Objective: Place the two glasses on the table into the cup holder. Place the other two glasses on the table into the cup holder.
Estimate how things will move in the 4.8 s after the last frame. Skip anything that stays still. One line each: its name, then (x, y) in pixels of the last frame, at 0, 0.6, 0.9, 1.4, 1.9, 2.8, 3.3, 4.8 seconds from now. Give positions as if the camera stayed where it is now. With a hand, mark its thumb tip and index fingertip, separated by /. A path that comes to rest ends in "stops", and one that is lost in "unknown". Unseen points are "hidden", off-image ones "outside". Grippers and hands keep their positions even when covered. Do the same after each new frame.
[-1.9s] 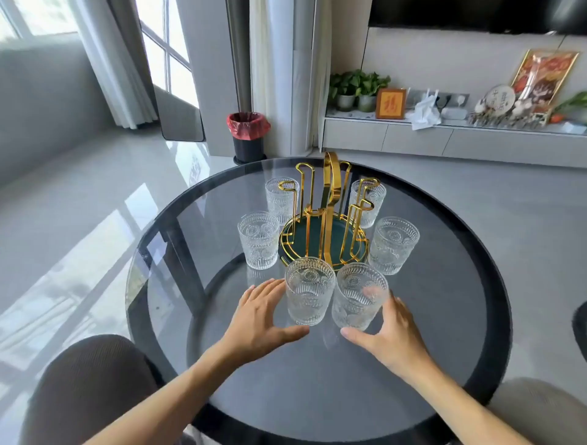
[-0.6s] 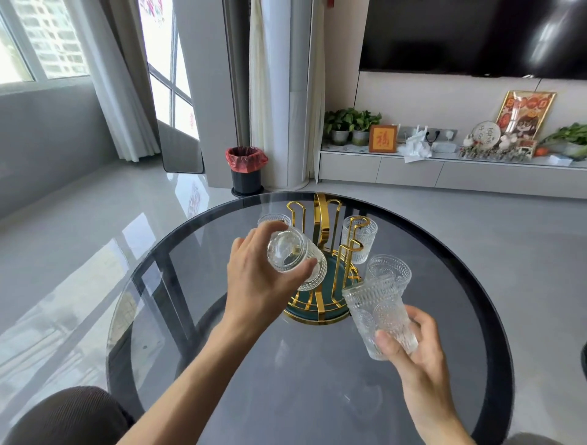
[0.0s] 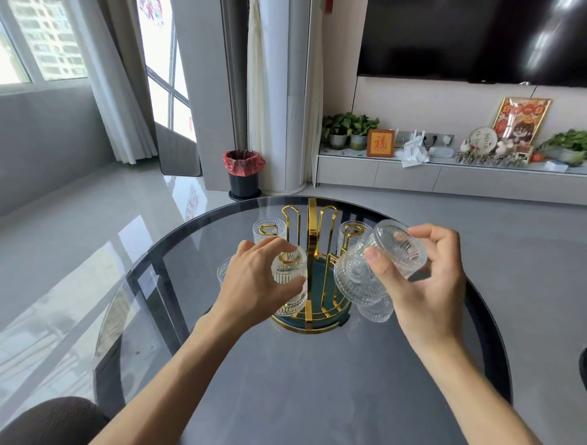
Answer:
ribbed clear glass: (288, 280) (277, 275) (267, 250) stops
ribbed clear glass: (380, 263) (330, 278) (284, 286) stops
ribbed clear glass: (225, 273) (225, 273) (225, 273) (225, 273) (225, 273) (227, 285) (276, 226) (222, 292)
ribbed clear glass: (376, 307) (376, 307) (376, 307) (376, 307) (376, 307) (393, 299) (435, 264) (371, 278)
gold cup holder with green base: (313, 280) (313, 280) (313, 280) (319, 287) (315, 296) (315, 296) (315, 296) (318, 300)
left hand: (305, 273)/(295, 248) (312, 258)/(299, 238) (314, 234)/(306, 238) (291, 226)/(292, 225) (226, 281)/(201, 240) (248, 292)/(225, 270) (289, 249)/(246, 200) (356, 212)/(331, 227)
right hand: (370, 252)/(406, 235) (326, 256)/(339, 252) (316, 218)/(297, 206) (312, 208)/(314, 208) (367, 246)/(381, 219) (370, 309)/(394, 286) (442, 248)/(469, 245) (356, 277)/(367, 248)

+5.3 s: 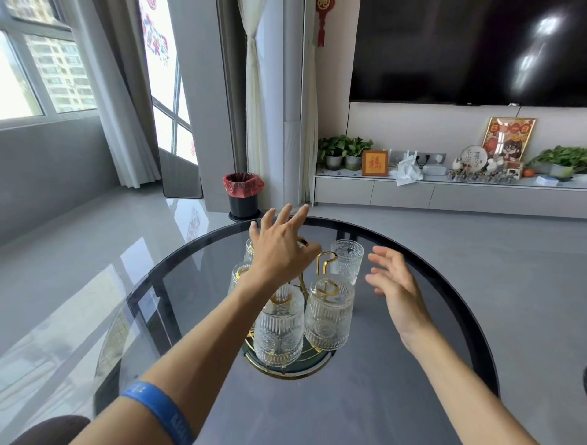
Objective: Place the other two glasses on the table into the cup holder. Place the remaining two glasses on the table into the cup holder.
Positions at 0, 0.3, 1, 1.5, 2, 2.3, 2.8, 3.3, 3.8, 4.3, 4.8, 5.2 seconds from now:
ribbed clear glass: (345, 261) (345, 261) (343, 258) (336, 247) (277, 268) (277, 285) (313, 297) stops
ribbed clear glass: hidden (260, 251) (260, 251) (260, 251) (260, 251) (260, 251) (260, 251) (265, 241) (290, 237) (297, 217) (291, 231) (289, 243)
gold cup holder with green base: (292, 319) (274, 318) (265, 312) (248, 309) stops
left hand: (315, 245)/(307, 207) (293, 249)/(299, 209) (278, 248)/(293, 219) (266, 240)/(277, 223) (258, 243)/(265, 223) (260, 239)/(264, 223) (249, 234)/(259, 219) (254, 235)/(271, 213) (262, 241)/(282, 211) (305, 223)/(305, 200) (302, 213)/(306, 202) (301, 212)/(305, 199)
right hand: (370, 277)/(368, 252) (349, 276)/(352, 254) (328, 266)/(352, 257) (329, 262)/(340, 234) (266, 280)/(278, 238) (257, 295)/(262, 246) (294, 252)/(300, 245) (280, 248)/(272, 254) (299, 266)/(305, 239) (329, 233)/(345, 207) (296, 253)/(318, 216) (296, 252)/(311, 247)

